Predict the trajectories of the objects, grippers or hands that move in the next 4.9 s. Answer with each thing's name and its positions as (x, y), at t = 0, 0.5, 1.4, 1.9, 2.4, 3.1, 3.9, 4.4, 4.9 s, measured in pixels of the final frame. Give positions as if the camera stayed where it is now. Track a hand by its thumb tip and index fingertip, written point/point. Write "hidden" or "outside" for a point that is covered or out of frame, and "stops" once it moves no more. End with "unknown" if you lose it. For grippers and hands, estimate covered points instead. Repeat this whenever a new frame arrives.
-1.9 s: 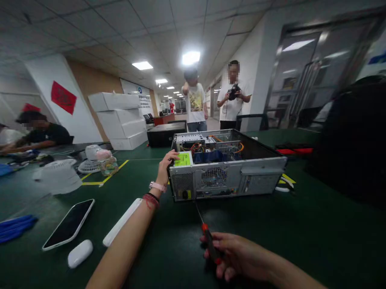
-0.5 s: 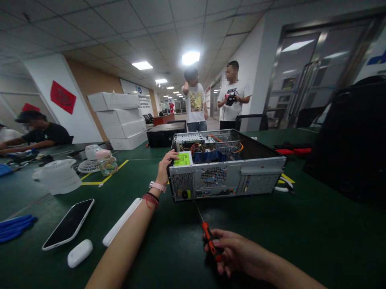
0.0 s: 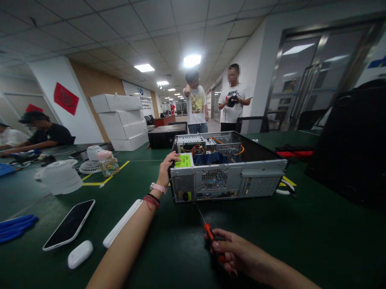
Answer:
right hand: (213, 243)/(209, 234) (213, 240)/(212, 238) (214, 244)/(206, 242) (214, 242)/(213, 239) (213, 243)/(210, 237) (214, 246)/(209, 238) (213, 243)/(208, 236) (213, 246)/(207, 237) (213, 243)/(211, 237)

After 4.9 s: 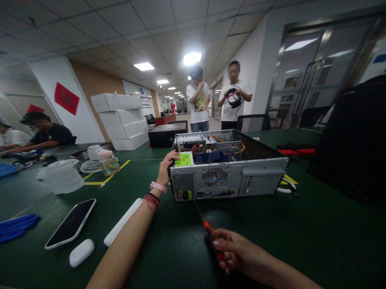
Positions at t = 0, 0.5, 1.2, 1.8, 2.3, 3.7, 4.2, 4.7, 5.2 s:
red and black screwdriver: (207, 228) (206, 230) (208, 230) (207, 231) (207, 233) (206, 234) (202, 237) (199, 238) (198, 232)
right hand: (213, 241)/(211, 236) (213, 242)/(209, 238) (211, 242)/(213, 240) (212, 240)/(209, 238) (213, 243)/(209, 240) (205, 246)/(212, 228) (197, 250)/(209, 245) (206, 244)/(209, 237) (202, 245)/(202, 244)

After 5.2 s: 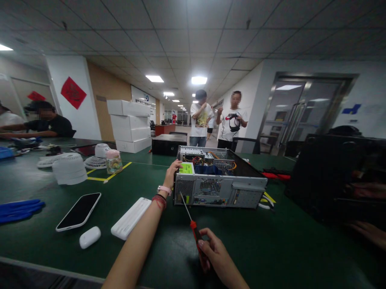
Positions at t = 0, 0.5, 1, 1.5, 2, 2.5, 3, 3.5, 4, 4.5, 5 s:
red and black screwdriver: (194, 228) (183, 216) (183, 213) (183, 214) (181, 213) (178, 209) (182, 207) (186, 207) (188, 206) (185, 208) (184, 208)
right hand: (197, 237)/(196, 239) (185, 224)/(184, 225) (183, 221)/(183, 223) (183, 222)/(183, 223) (182, 221)/(182, 223) (177, 221)/(173, 221) (181, 219)/(177, 220) (185, 218)/(182, 219) stops

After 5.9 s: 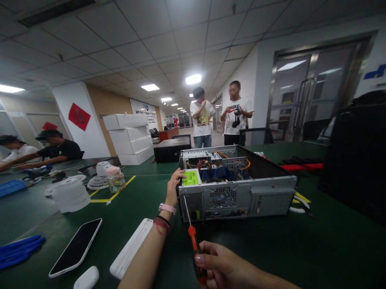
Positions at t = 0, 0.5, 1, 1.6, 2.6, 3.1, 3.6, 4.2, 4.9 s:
right hand: (196, 260)/(197, 255) (195, 258)/(197, 255) (194, 260)/(195, 257) (201, 266)/(186, 257) (198, 267)/(193, 254) (202, 263)/(189, 250) (199, 268)/(193, 255) (197, 272)/(196, 255) (197, 259)/(187, 252)

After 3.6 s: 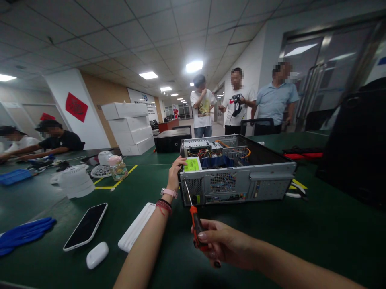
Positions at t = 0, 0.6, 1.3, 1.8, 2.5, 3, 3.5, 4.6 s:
right hand: (200, 241)/(195, 232) (199, 244)/(198, 232) (198, 234)/(189, 229) (197, 237)/(197, 231) (196, 236)/(191, 234) (197, 225)/(196, 229) (200, 230)/(186, 229) (197, 233)/(190, 230)

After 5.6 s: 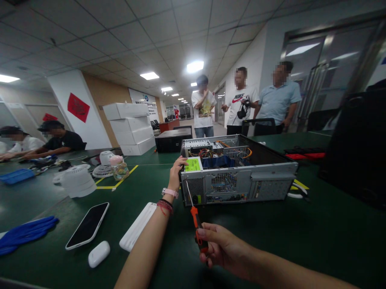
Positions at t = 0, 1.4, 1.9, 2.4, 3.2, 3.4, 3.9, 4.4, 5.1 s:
red and black screwdriver: (195, 215) (193, 217) (193, 216) (196, 218) (201, 215) (201, 215) (201, 215) (201, 215) (209, 211)
right hand: (196, 229)/(199, 233) (196, 231)/(195, 235) (196, 229)/(190, 231) (197, 234)/(191, 233) (200, 231)/(194, 229) (199, 229)/(194, 228) (199, 230)/(194, 229) (199, 229)/(194, 228) (203, 218)/(203, 230)

